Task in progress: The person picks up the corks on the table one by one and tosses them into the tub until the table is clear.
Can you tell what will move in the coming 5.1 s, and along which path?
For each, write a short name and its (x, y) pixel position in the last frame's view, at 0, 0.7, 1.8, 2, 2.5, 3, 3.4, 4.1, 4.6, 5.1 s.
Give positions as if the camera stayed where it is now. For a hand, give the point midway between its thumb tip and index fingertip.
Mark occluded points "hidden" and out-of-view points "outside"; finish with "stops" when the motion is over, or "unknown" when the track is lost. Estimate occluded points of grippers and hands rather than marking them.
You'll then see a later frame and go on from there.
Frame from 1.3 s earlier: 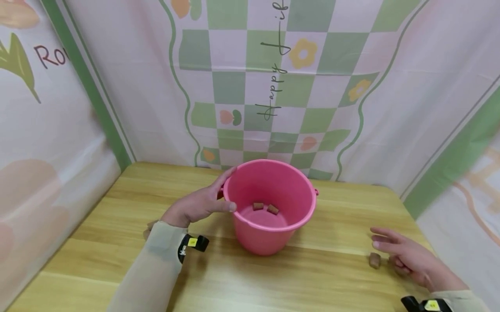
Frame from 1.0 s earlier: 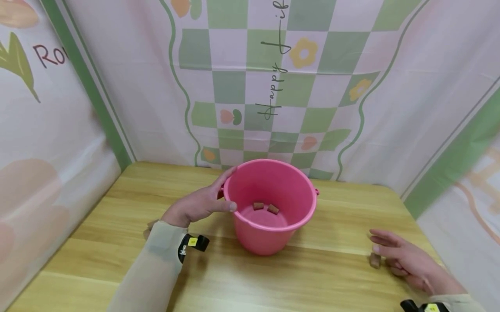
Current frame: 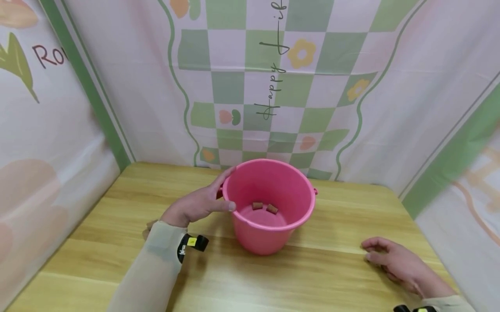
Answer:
brown cork: (373, 258) (375, 258) (373, 256) (373, 251) (375, 236) (369, 221) (360, 208) (334, 192) (316, 192) (310, 189)
right hand: (372, 251) (382, 257) (382, 255) (384, 248) (389, 236) (383, 221) (374, 207) (347, 191) (329, 191) (320, 189)

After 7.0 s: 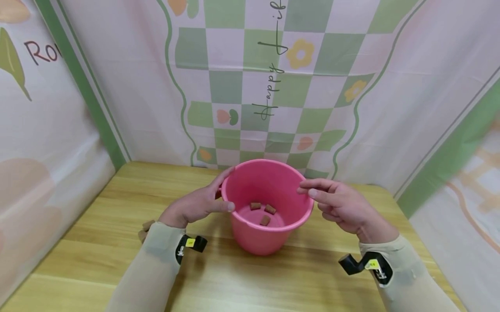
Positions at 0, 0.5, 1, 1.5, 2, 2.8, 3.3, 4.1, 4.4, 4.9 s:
left hand: (248, 185) (248, 185) (248, 184) (248, 185) (248, 185) (248, 185) (246, 187) (203, 181) (193, 190) (187, 208)
right hand: (315, 188) (321, 177) (315, 186) (312, 195) stops

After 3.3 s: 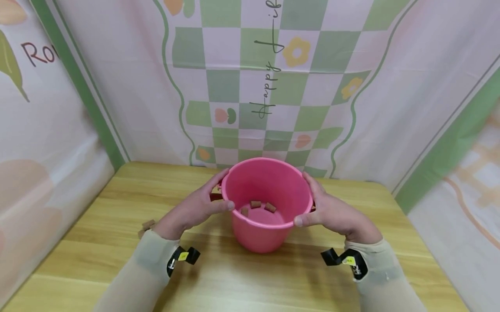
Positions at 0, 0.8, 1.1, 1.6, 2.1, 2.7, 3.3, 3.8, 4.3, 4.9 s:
brown cork: hidden (173, 222) (173, 222) (173, 222) (173, 222) (175, 220) (179, 219) (182, 218) (184, 212) (188, 204)
left hand: (244, 185) (201, 180) (191, 189) (186, 207) (187, 216) (189, 219) (193, 219) (196, 216) (196, 210) (199, 202)

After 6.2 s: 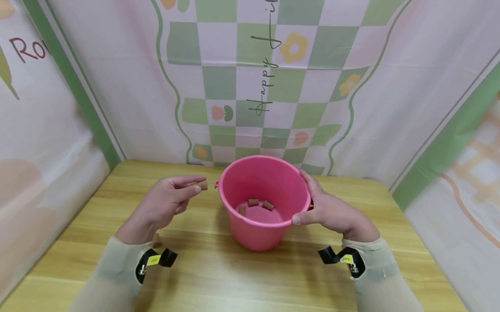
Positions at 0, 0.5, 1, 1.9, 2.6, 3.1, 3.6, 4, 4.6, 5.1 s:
brown cork: (202, 185) (215, 183) (227, 183) (238, 185) (242, 194) (262, 213) stops
left hand: (214, 183) (227, 181) (240, 182) (250, 184) (251, 182) (251, 182) (248, 183) (232, 179) (204, 181) (181, 191)

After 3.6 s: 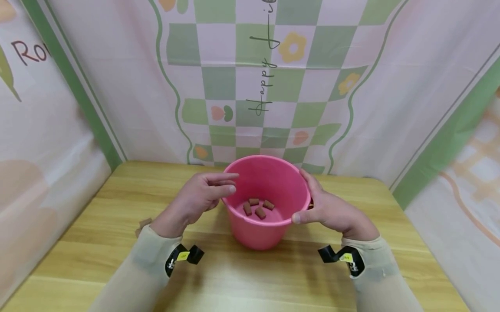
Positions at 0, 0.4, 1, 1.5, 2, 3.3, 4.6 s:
left hand: (248, 182) (232, 178) (205, 181) (182, 191) (162, 198) (159, 215) (156, 217)

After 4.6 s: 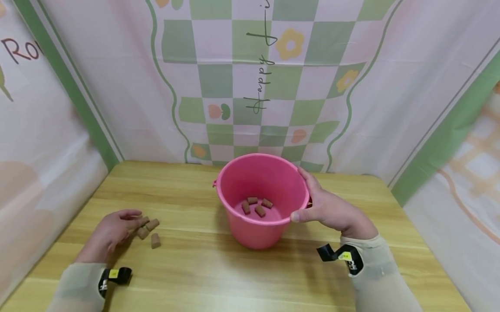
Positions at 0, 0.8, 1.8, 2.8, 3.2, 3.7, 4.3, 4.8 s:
brown cork: (143, 222) (139, 219) (142, 209) (152, 201) (157, 197) (167, 192) (176, 186) (188, 183)
left hand: (154, 217) (152, 215) (151, 207) (160, 198) (166, 195) (175, 189) (185, 184) (196, 182)

